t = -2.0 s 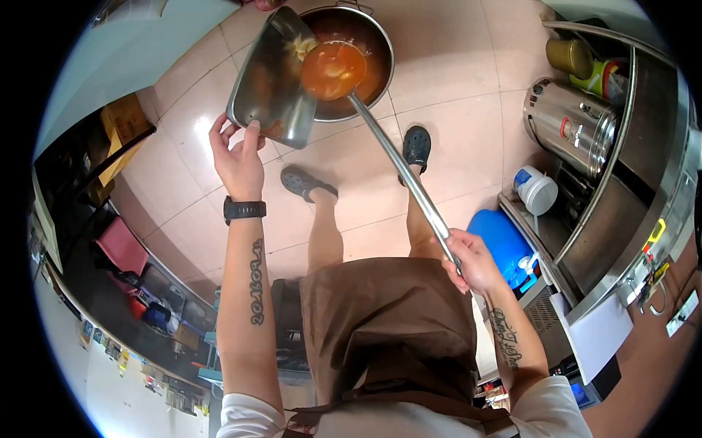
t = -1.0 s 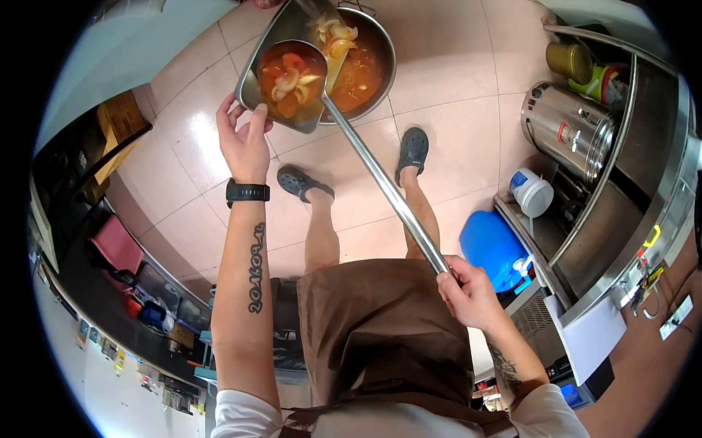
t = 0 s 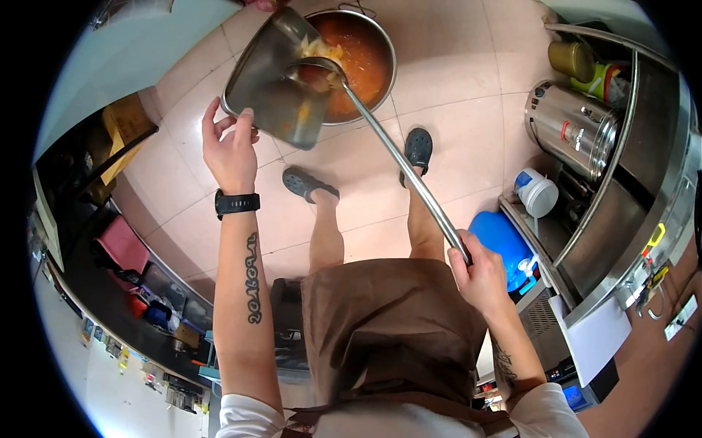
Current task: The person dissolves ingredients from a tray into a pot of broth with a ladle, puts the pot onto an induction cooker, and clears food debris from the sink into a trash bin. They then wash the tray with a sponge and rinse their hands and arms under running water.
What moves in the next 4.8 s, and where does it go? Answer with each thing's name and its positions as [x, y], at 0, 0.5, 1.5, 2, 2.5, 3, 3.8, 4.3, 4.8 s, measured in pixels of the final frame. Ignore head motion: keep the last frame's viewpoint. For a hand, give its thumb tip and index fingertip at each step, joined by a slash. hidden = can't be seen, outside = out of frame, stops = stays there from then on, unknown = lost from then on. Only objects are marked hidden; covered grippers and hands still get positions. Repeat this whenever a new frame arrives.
large rectangular steel tray: [276, 81] [272, 90] [282, 100] [276, 97] [262, 107] [258, 101] [246, 108] [316, 115] [299, 113]
long steel ladle: [389, 145] [403, 123] [383, 137] [395, 142] [392, 134] [398, 137] [384, 83] [397, 99] [395, 120]
left hand: [249, 110]/[224, 101] [253, 98]/[225, 84] [267, 100]/[233, 90] [259, 102]/[226, 93] [241, 123]/[211, 117] [245, 116]/[213, 106] [226, 147]/[196, 126] [279, 167]/[273, 131] [252, 169]/[239, 135]
right hand: [453, 251]/[457, 235] [448, 213]/[458, 191] [439, 236]/[435, 220] [451, 237]/[453, 211] [459, 236]/[461, 204] [455, 244]/[461, 212] [456, 161]/[448, 129] [455, 174]/[451, 143] [448, 189]/[446, 159]

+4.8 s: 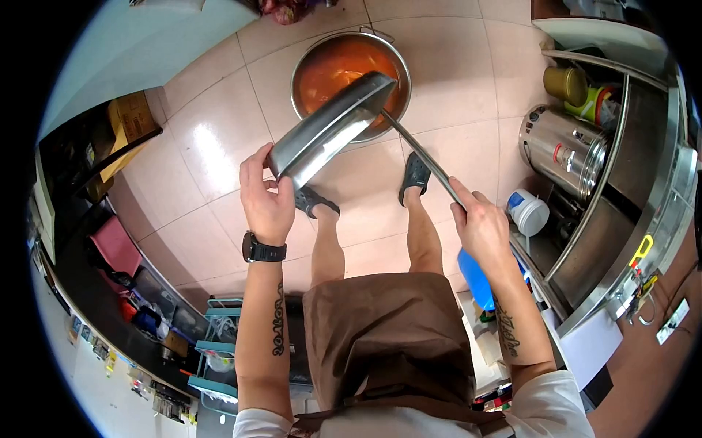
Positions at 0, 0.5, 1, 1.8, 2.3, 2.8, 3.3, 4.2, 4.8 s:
large rectangular steel tray: [329, 129] [270, 130] [219, 176] [213, 185] [214, 190] [208, 203] [211, 203] [419, 224] [689, 251]
long steel ladle: [412, 142] [391, 114] [383, 95] [372, 110] [364, 80] [357, 87] [367, 118] hidden hidden
left hand: [280, 178]/[271, 144] [233, 202]/[224, 185] [212, 246]/[209, 234] [208, 250]/[203, 241] [210, 256]/[205, 245] [210, 266]/[209, 256] [210, 266]/[210, 256] [323, 340]/[324, 335] [695, 253]/[696, 244]
right hand: [458, 206]/[456, 180] [444, 153]/[435, 132] [392, 106]/[395, 104] [383, 119]/[392, 113] [383, 91]/[391, 88] [391, 101]/[402, 96] [389, 127]/[397, 120] [468, 307]/[466, 291] [600, 316]/[596, 308]

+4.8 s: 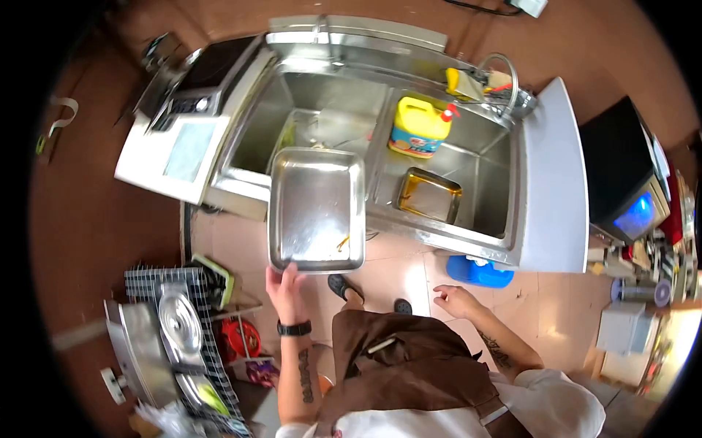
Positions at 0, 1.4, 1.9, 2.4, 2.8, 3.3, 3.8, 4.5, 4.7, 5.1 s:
large rectangular steel tray: [317, 209] [219, 192] [205, 221] [207, 220] [216, 225] [216, 221] [227, 200] [382, 134] [462, 159] [464, 172]
pile of green vegetable stalks and scraps: [290, 134] [290, 134] [283, 169] [304, 173] [304, 173] [305, 177] [301, 182] [307, 168] stops
left hand: [294, 266]/[287, 260] [205, 232]/[208, 226] [177, 237]/[185, 236] [175, 236]/[185, 234] [176, 237]/[188, 236] [181, 234]/[188, 231] [189, 214]/[197, 212] [333, 149]/[333, 145] [433, 169]/[428, 167] [444, 182]/[440, 179]
right hand: [437, 300]/[437, 291] [320, 128]/[321, 121] [291, 155]/[291, 144] [345, 150]/[356, 146] [340, 122]/[352, 114] [279, 161]/[276, 159] [324, 174]/[331, 167] [461, 156]/[463, 159] [490, 129]/[501, 122] [465, 100]/[463, 102]

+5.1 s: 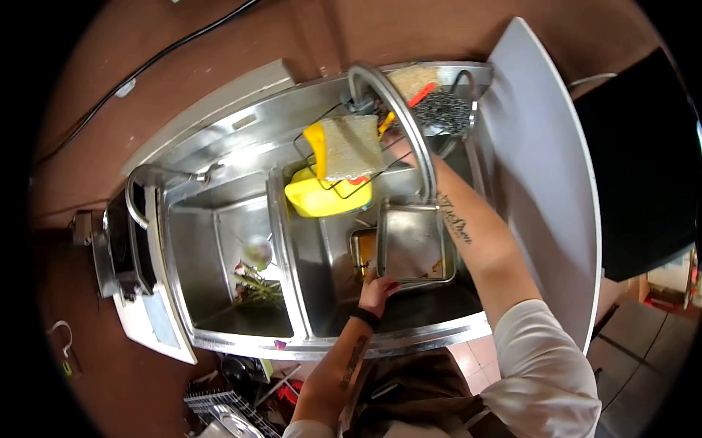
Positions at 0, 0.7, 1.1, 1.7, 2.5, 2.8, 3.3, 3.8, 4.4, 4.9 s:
large rectangular steel tray: [415, 243] [414, 231] [420, 231] [414, 212] [409, 211] [411, 208] [416, 228] [416, 212] [414, 226] [444, 200]
gray-green scouring sponge: [351, 147] [351, 147] [348, 145] [427, 225] [429, 237] [405, 245] [425, 191] [423, 254] [444, 243] [466, 240]
left hand: [391, 277]/[388, 267] [388, 256]/[387, 257] [398, 257]/[395, 248] [391, 246]/[393, 240] [395, 246]/[384, 235] [390, 246]/[378, 235] [391, 262]/[384, 251] [388, 247]/[380, 233] [380, 258]/[381, 248] [430, 254]/[427, 245]
right hand: [377, 134]/[378, 134] [417, 197]/[416, 186] [367, 164]/[376, 144] [436, 233]/[434, 218] [426, 231]/[431, 228] [419, 244]/[418, 239] [423, 198]/[421, 187] [425, 260]/[423, 256] [441, 248]/[442, 235] [455, 251]/[463, 236]

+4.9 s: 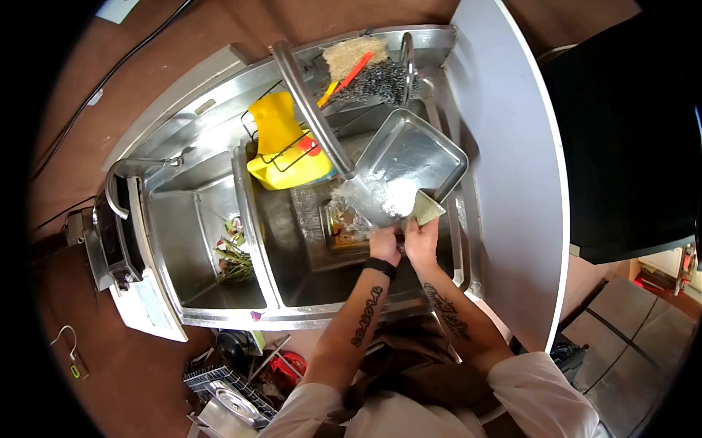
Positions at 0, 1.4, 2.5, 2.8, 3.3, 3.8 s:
large rectangular steel tray: [404, 168] [342, 200] [299, 233] [281, 237] [312, 247] hidden
gray-green scouring sponge: [426, 208] [396, 193] [305, 196] [280, 148] [279, 159] hidden
left hand: [391, 222]/[388, 213] [341, 239]/[322, 227] [296, 267]/[272, 258] [281, 281]/[255, 269] [313, 307]/[294, 291] [333, 408]/[321, 408]
right hand: [414, 219]/[423, 204] [391, 215]/[400, 212] [320, 197]/[317, 188] [319, 185]/[333, 152] [372, 236]/[352, 232] [249, 285]/[253, 265]

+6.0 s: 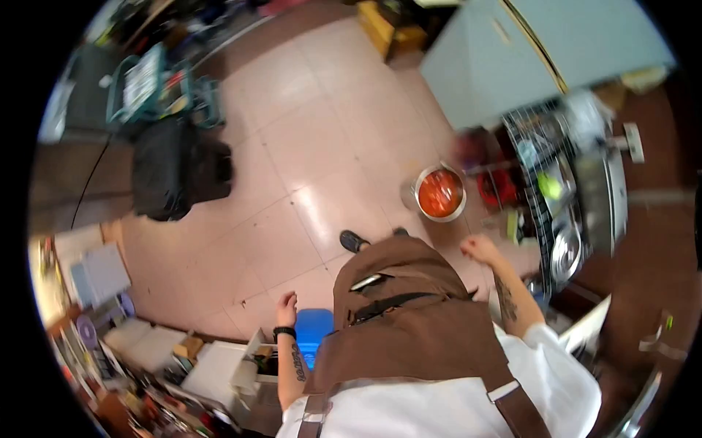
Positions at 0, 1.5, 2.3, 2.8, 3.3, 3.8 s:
long steel ladle: hidden [460, 210] [452, 217] [443, 220] stops
left hand: [297, 301]/[298, 297] [324, 312]/[324, 313] [303, 294]/[302, 295] [302, 293]/[300, 295] [308, 291]/[306, 293] [298, 288]/[297, 289]
right hand: [464, 247]/[464, 251] [475, 238]/[480, 240] [467, 249]/[469, 248] [459, 260]/[462, 253] [452, 267]/[459, 260] [445, 271]/[451, 265]

